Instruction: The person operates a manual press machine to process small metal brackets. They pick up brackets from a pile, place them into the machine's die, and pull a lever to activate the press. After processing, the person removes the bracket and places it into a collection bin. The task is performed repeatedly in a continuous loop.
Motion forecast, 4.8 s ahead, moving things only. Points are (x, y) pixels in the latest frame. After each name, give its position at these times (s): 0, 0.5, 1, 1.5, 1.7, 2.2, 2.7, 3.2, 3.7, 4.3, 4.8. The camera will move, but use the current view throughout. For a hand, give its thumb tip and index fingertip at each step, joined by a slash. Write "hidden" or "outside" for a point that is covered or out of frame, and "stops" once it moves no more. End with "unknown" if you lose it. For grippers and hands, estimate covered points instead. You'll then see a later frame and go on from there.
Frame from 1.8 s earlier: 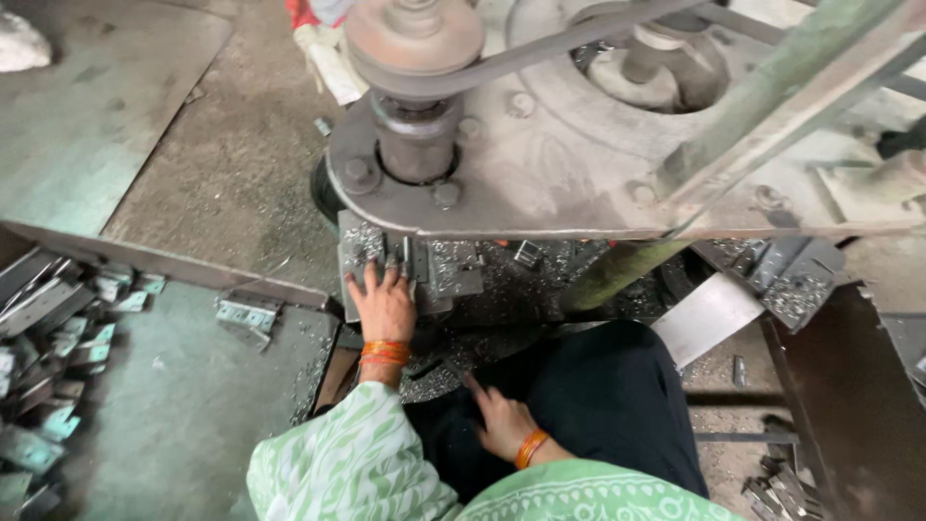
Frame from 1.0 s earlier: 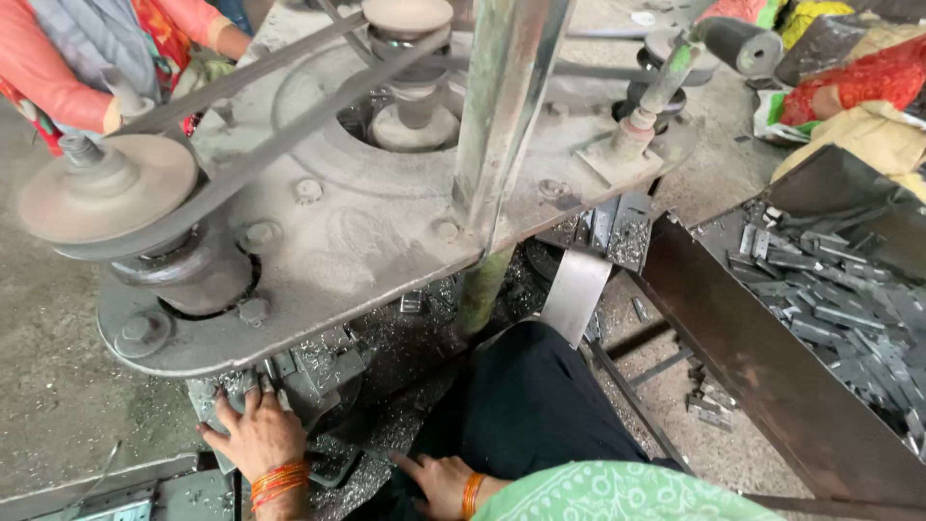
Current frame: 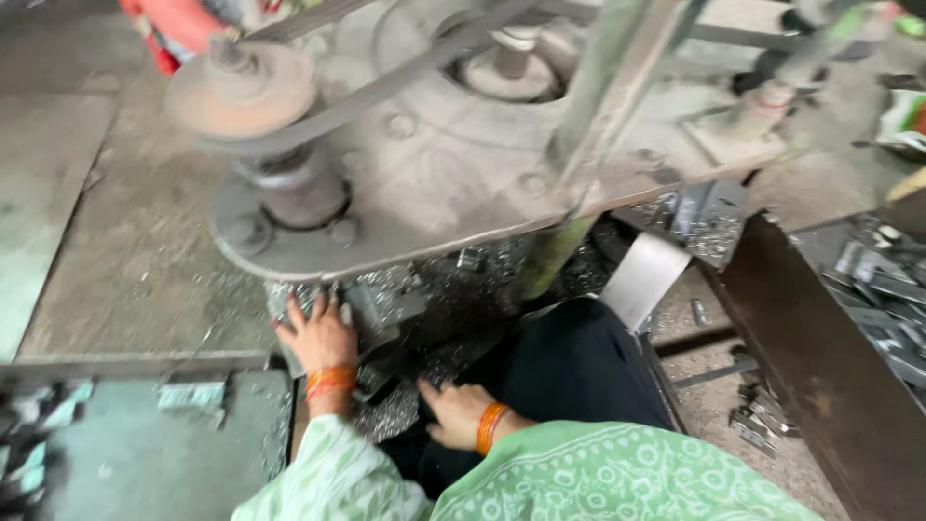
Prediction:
bent metal lever with dark grip: (414, 376) (426, 372) (430, 379) (431, 390) (430, 390) (433, 386) (417, 377) (430, 391) (406, 369) (397, 373) hidden
steel hinge with holes: (339, 298) (351, 280) (342, 288) (337, 293) (340, 293) (343, 288) (349, 286) (351, 285) (350, 305) (343, 314) (347, 315)
left hand: (344, 310)/(333, 289) (353, 299)/(348, 285) (349, 300)/(340, 293) (338, 313)/(332, 294) (335, 317)/(332, 298) (337, 320)/(332, 292) (349, 310)/(343, 291) (352, 307)/(346, 292) (363, 365)/(353, 338) (334, 343)/(331, 320) unknown
right hand: (433, 430)/(424, 376) (451, 426)/(440, 374) (456, 428)/(440, 378) (459, 426)/(439, 387) (456, 428)/(441, 391) (461, 438)/(444, 386) (440, 427)/(429, 374) (455, 441)/(440, 386) (432, 418)/(421, 365) (414, 420)/(410, 381) unknown

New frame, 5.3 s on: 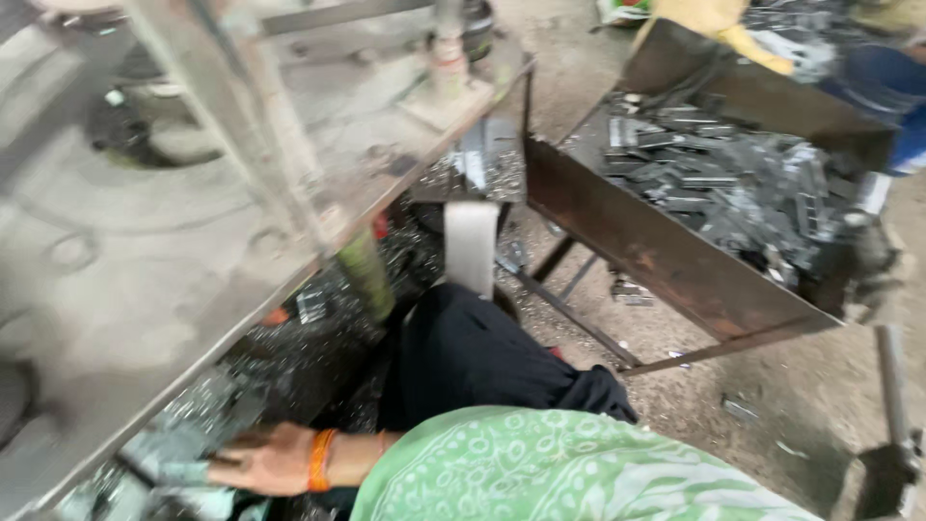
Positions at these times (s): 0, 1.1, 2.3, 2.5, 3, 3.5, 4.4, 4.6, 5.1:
bent metal lever with dark grip: hidden (287, 474) (307, 462) (318, 465) (318, 464) (311, 464) (300, 492) (302, 483) (303, 477)
steel hinge with holes: (181, 472) (190, 449) (165, 427) (150, 424) (164, 424) (166, 424) hidden hidden hidden
left hand: (187, 496)/(137, 484) (213, 480)/(204, 471) (191, 461)/(184, 448) (186, 460)/(178, 448) (177, 447)/(170, 439) (188, 450)/(179, 441) outside outside outside
right hand: (245, 476)/(221, 469) (340, 507)/(295, 463) (354, 490)/(314, 451) (367, 496)/(325, 455) (374, 497)/(331, 456) (358, 488)/(321, 450) (353, 507)/(315, 465) (356, 501)/(318, 460) (357, 502)/(318, 458)

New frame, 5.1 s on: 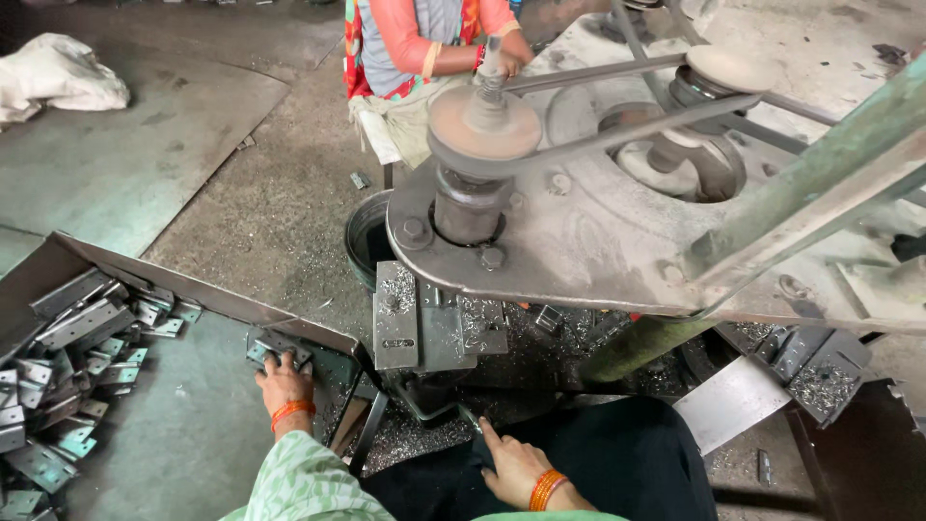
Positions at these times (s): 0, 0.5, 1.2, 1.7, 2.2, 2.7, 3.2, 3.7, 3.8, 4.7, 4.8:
bent metal lever with dark grip: (469, 415) (464, 425) (462, 425) (465, 420) (462, 417) (461, 418) (465, 418) (465, 420) (466, 417) (469, 437) (469, 435)
steel hinge with holes: (278, 350) (304, 409) (288, 429) (288, 421) (277, 403) (365, 378) (429, 316) (430, 306) stops
left hand: (309, 368)/(291, 348) (313, 415)/(304, 402) (288, 441)/(268, 428) (298, 441)/(255, 436) (286, 410)/(254, 399) (359, 371)/(343, 337) (432, 368)/(429, 349) (428, 352)/(427, 345) (430, 351)/(428, 346) (429, 339)/(430, 321) (429, 340)/(429, 321)

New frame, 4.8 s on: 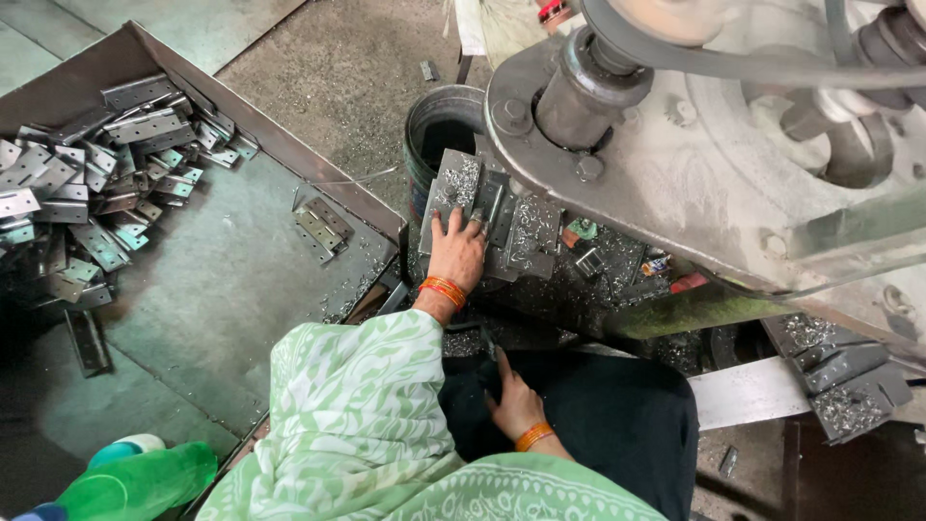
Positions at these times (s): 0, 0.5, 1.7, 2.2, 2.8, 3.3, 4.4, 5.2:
bent metal lever with dark grip: (488, 343) (486, 342) (495, 323) (493, 325) (497, 327) (497, 327) (489, 337) (483, 337)
steel hinge with holes: (493, 207) (490, 194) (493, 204) (490, 252) (509, 264) (488, 236) (488, 209) (488, 194)
left hand: (478, 243)/(482, 225) (479, 227)/(479, 216) (477, 246)/(479, 228) (469, 287)/(473, 269) (480, 263)/(477, 253) (476, 262)/(469, 244) (480, 247)/(480, 234) (476, 240)/(476, 223)
right hand: (486, 392)/(502, 342) (485, 396)/(499, 344) (494, 373)/(509, 325) (494, 373)/(508, 324) (528, 298)/(536, 279) (502, 284)/(492, 265) (489, 392)/(502, 344) (484, 395)/(499, 346)

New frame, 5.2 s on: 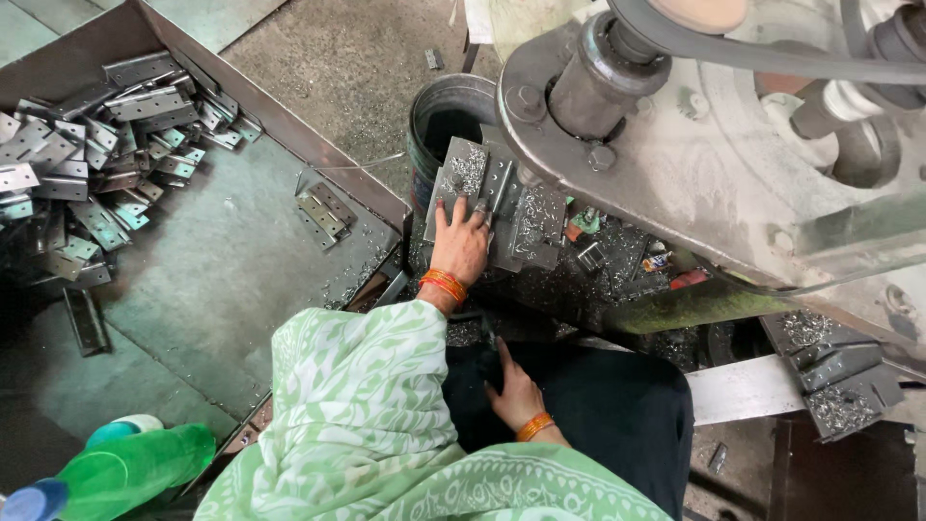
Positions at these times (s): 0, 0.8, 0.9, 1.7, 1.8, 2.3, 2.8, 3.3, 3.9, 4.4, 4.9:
bent metal lever with dark grip: (488, 333) (494, 328) (492, 322) (490, 319) (490, 317) (485, 312) (491, 314) (492, 315) (489, 333) (493, 325) (495, 326)
steel hinge with holes: (324, 211) (324, 211) (324, 211) (327, 216) (326, 220) (285, 222) (448, 249) (497, 217) (501, 204) stops
left hand: (485, 236)/(485, 219) (437, 209)/(425, 188) (393, 197)/(375, 177) (329, 236)/(284, 227) (328, 237)/(283, 230) (294, 234)/(276, 208) (430, 235)/(424, 196) (479, 275)/(479, 253) (488, 252)/(485, 237) (489, 244)/(488, 236) (488, 233)/(491, 220)
right hand: (488, 390)/(504, 342) (496, 384)/(508, 336) (498, 375)/(507, 330) (494, 373)/(501, 327) (493, 373)/(500, 328) (487, 365)/(496, 321) (493, 366)/(500, 320) (498, 365)/(502, 321) (490, 392)/(500, 344) (499, 376)/(507, 332) (497, 380)/(506, 334)

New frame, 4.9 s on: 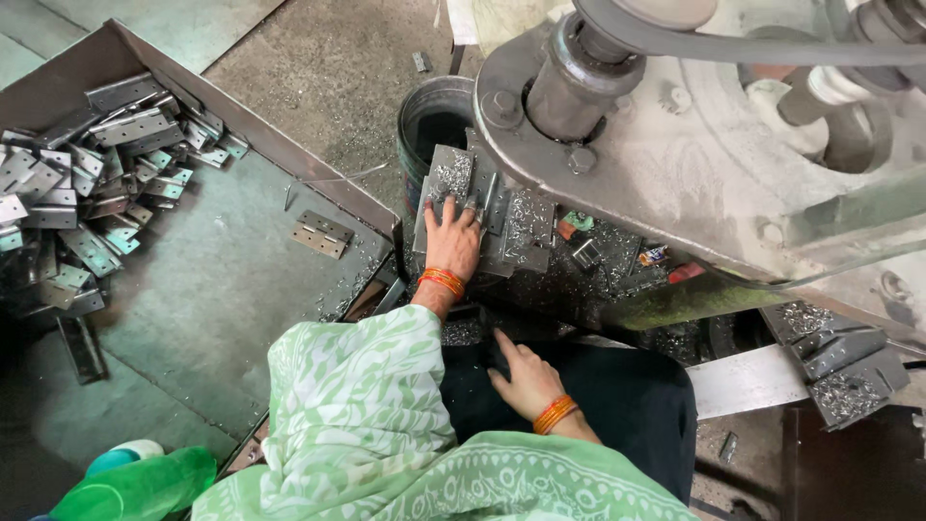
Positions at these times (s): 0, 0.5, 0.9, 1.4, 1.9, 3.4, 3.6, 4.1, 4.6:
steel hinge with holes: (488, 198) (487, 192) (487, 184) (485, 195) (486, 245) (484, 221) (483, 217) (486, 204) (487, 195)
left hand: (474, 232)/(476, 218) (476, 236)/(475, 219) (475, 224)/(475, 208) (473, 245)/(472, 226) (471, 280)/(470, 264) (477, 255)/(474, 243) (477, 252)/(474, 239) (479, 239)/(475, 227) (476, 231)/(476, 219)
right hand: (492, 378)/(499, 332) (490, 386)/(496, 334) (486, 389)/(494, 342) (492, 371)/(497, 325) (495, 366)/(499, 319) (499, 355)/(509, 308) (492, 386)/(504, 334) (498, 374)/(505, 329) (495, 375)/(502, 327)

